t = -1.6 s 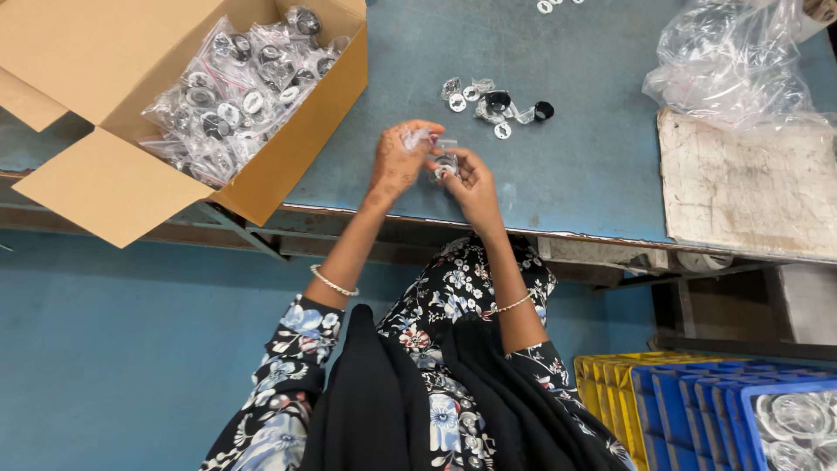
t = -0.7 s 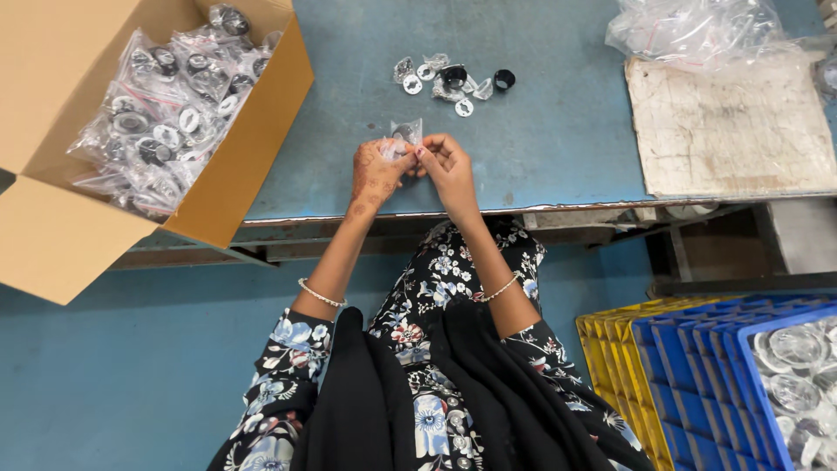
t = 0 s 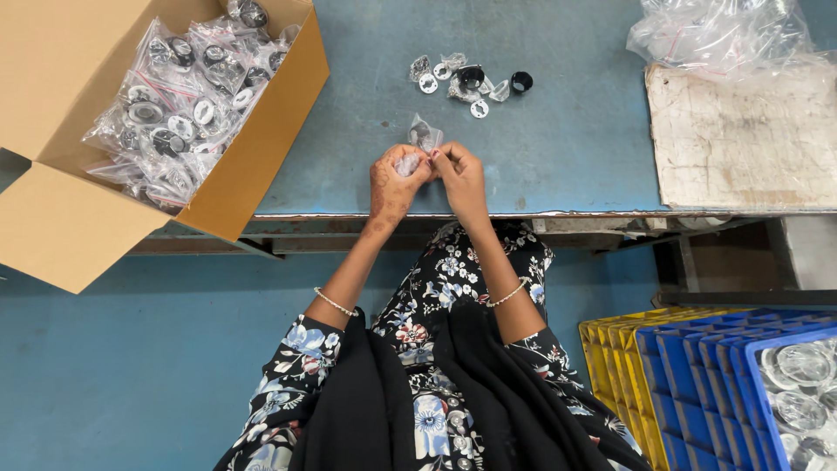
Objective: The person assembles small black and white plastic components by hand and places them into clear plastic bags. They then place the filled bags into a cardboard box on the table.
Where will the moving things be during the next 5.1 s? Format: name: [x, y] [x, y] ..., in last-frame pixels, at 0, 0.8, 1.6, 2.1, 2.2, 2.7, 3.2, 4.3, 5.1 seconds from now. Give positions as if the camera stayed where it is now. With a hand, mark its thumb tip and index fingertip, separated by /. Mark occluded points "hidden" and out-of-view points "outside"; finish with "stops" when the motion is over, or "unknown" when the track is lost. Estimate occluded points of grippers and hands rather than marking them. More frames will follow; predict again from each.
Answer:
small clear zip bag of parts: [424, 136] [431, 138] [421, 143] [422, 140] [418, 141] [412, 131] [425, 127] [464, 96] [479, 72]
wad of empty clear bags: [407, 164] [415, 168] [398, 166] [389, 157] [378, 155] [370, 152] [380, 140] [416, 94] [428, 106]
left hand: [428, 159]/[423, 158] [432, 165]/[428, 162] [412, 159]/[412, 169] [408, 151]/[395, 163] [401, 147]/[391, 155] [399, 141]/[396, 127] [401, 137]/[401, 133] [427, 87]/[429, 78] [448, 96]/[444, 95]
right hand: [436, 152]/[431, 159] [441, 159]/[437, 159] [424, 160]/[425, 170] [423, 163]/[433, 173] [425, 164]/[435, 174] [435, 140]/[431, 127] [451, 133]/[452, 141] [481, 79]/[488, 82] [490, 73]/[498, 52]

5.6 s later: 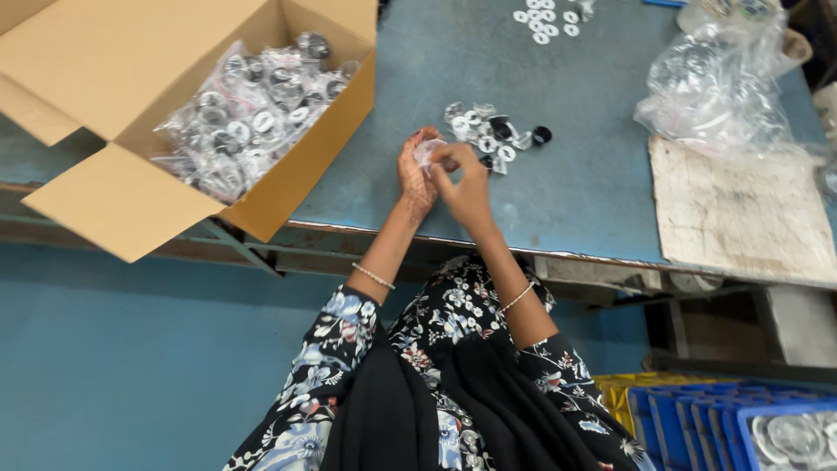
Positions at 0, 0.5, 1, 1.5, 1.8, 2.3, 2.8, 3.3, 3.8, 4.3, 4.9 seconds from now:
small clear zip bag of parts: hidden hidden [269, 103] [425, 164] [425, 165] [412, 168] [415, 166] [413, 162] [417, 164] stops
wad of empty clear bags: [424, 157] [379, 182] [370, 176] [389, 175] [387, 178] [384, 175] [388, 176] [394, 177] [399, 183] [400, 184] [410, 194]
left hand: [414, 129]/[430, 133] [374, 169]/[381, 191] [368, 160]/[380, 184] [416, 174]/[410, 170] [410, 174]/[413, 172] [412, 174]/[412, 174] [415, 173]/[414, 173] [421, 181]/[417, 180] [420, 185]/[416, 185] [418, 186]/[415, 183] [422, 193]/[417, 184]
right hand: [434, 166]/[436, 157] [310, 129]/[313, 122] [263, 116]/[259, 91] [428, 167]/[438, 163] [431, 172]/[441, 164] [436, 179]/[437, 176] [473, 167]/[471, 156] [425, 180]/[422, 174] [425, 180]/[422, 180] [431, 183]/[429, 185] [427, 183]/[424, 192]

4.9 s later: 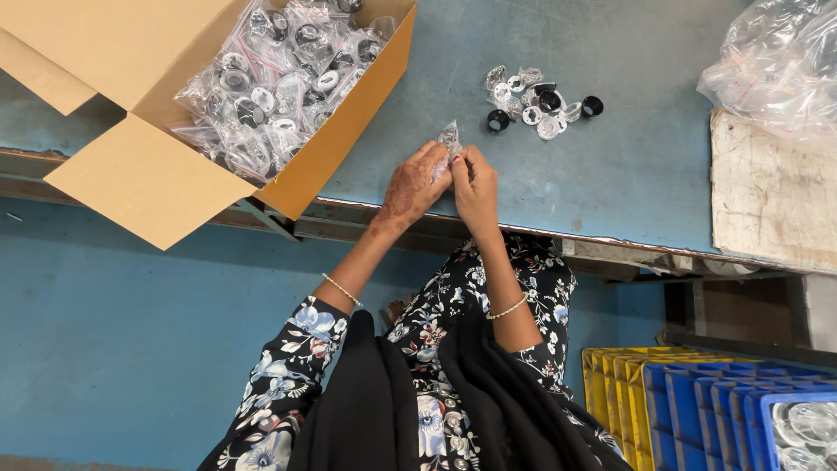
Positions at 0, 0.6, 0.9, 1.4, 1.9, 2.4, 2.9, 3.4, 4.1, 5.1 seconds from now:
small clear zip bag of parts: [449, 141] [442, 149] [452, 147] [445, 143] [450, 157] [534, 119] [547, 72] [537, 70] hidden hidden
wad of empty clear bags: [438, 167] [421, 159] [421, 158] [397, 150] [411, 157] [438, 116] [445, 118] [446, 120] [263, 73] [389, 157]
left hand: [451, 168]/[446, 157] [433, 151]/[423, 148] [438, 148]/[425, 147] [424, 145]/[429, 133] [439, 161]/[437, 154] [462, 114]/[454, 113] [466, 114]/[458, 108] [468, 112]/[459, 109] [247, 64]/[245, 54] [409, 171]/[400, 167]
right hand: [456, 156]/[453, 166] [451, 163]/[450, 175] [456, 160]/[454, 171] [471, 149]/[464, 136] [471, 150]/[467, 150] [556, 107]/[557, 109] [570, 51]/[572, 50] [575, 48]/[572, 48] [458, 146]/[453, 146] [454, 182]/[451, 150]

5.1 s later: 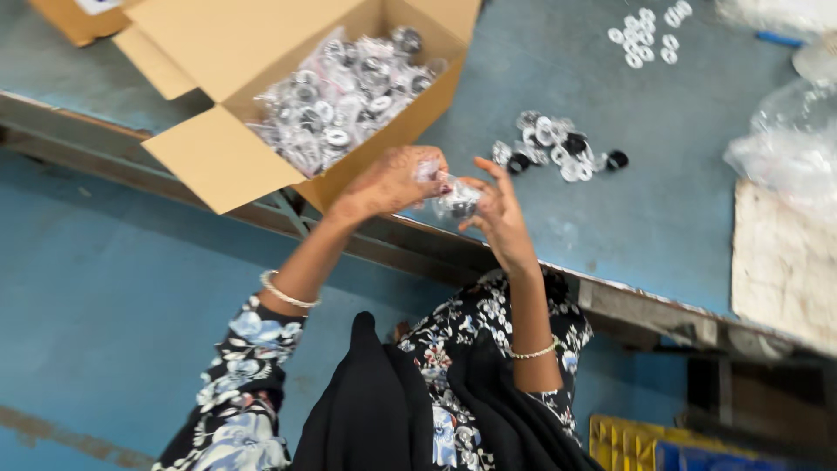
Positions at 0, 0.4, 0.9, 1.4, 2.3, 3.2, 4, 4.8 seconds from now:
small clear zip bag of parts: [455, 199] [482, 199] [479, 206] stops
wad of empty clear bags: [426, 171] [440, 201] [450, 197] [454, 198] [459, 202] [454, 196] [457, 202] [462, 206]
left hand: [443, 186]/[435, 182] [464, 208]/[465, 205] [479, 207]/[473, 208] [479, 207]/[476, 206] [480, 209]/[477, 211] [476, 207]/[473, 207] [481, 207]/[475, 210] [483, 210]/[475, 217]
right hand: [482, 200]/[482, 172] [497, 200]/[493, 188] [485, 208]/[484, 195] [485, 209]/[491, 195] [494, 207]/[484, 210] [489, 209]/[480, 201] [492, 205]/[482, 206] [493, 208]/[485, 209]

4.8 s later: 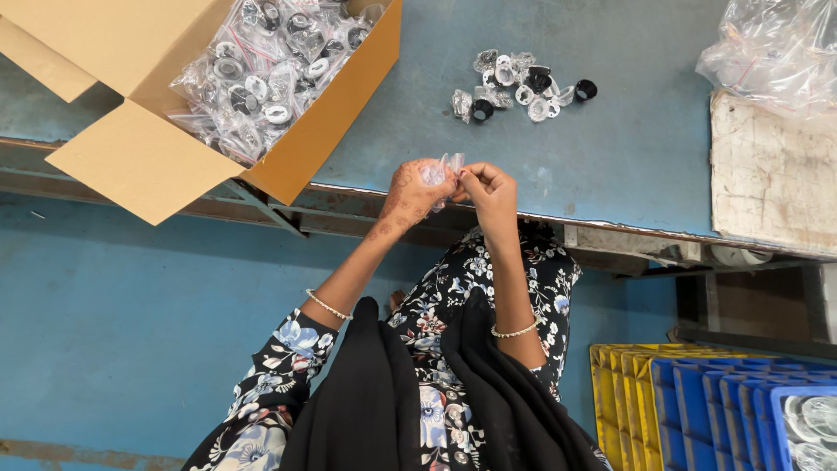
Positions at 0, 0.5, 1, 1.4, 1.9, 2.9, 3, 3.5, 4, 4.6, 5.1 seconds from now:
small clear zip bag of parts: [450, 171] [455, 173] [451, 178] [453, 173] [451, 171] [475, 157] [485, 155] [509, 157] [553, 136] [563, 85] [539, 66]
wad of empty clear bags: [433, 174] [436, 173] [427, 175] [429, 179] [436, 180] [430, 143] [438, 142] [466, 154] [479, 106] [486, 114] [482, 131]
left hand: [456, 175]/[449, 184] [452, 177]/[447, 175] [446, 179]/[442, 174] [448, 183]/[439, 179] [456, 178]/[439, 182] [458, 150]/[448, 148] [466, 147]/[454, 146] [489, 165]/[493, 148] [494, 107]/[492, 104] [501, 112]/[498, 101] [495, 127]/[495, 121]
right hand: [465, 172]/[457, 175] [467, 171]/[462, 175] [457, 174]/[454, 178] [458, 175]/[455, 178] [459, 175]/[456, 179] [503, 168]/[492, 156] [510, 167]/[496, 160] [536, 163]/[528, 164] [575, 137]/[571, 139] [582, 71]/[585, 69] [532, 79]/[541, 53]

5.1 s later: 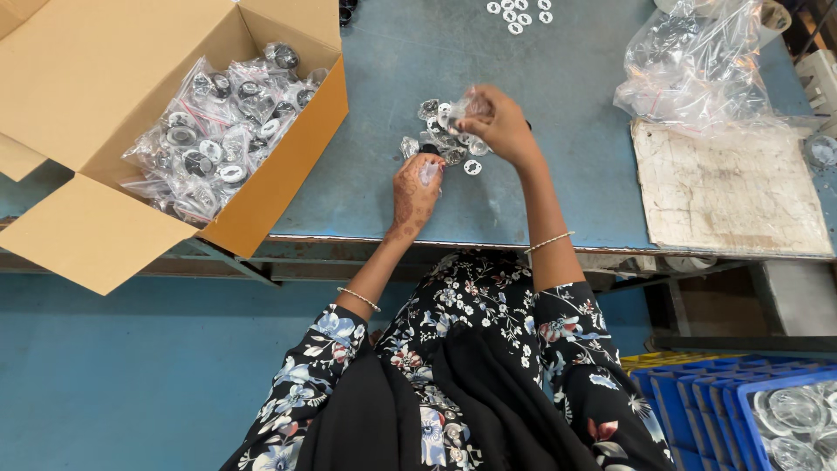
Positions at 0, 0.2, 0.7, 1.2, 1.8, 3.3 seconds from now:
wad of empty clear bags: [428, 173] [428, 172] [422, 167] [495, 176] [542, 148] [786, 123]
large clear plastic bag: [696, 72] [696, 72] [696, 72] [696, 72] [702, 58] [765, 77]
left hand: [439, 167]/[439, 162] [440, 166]/[439, 162] [434, 158]/[437, 155] [488, 156]/[511, 148] [540, 100]/[539, 134] [794, 133]/[790, 140]
right hand: [466, 122]/[471, 99] [470, 116]/[474, 108] [490, 118]/[473, 105] [502, 171]/[509, 137] [680, 64]/[729, 61] [693, 176]/[690, 174]

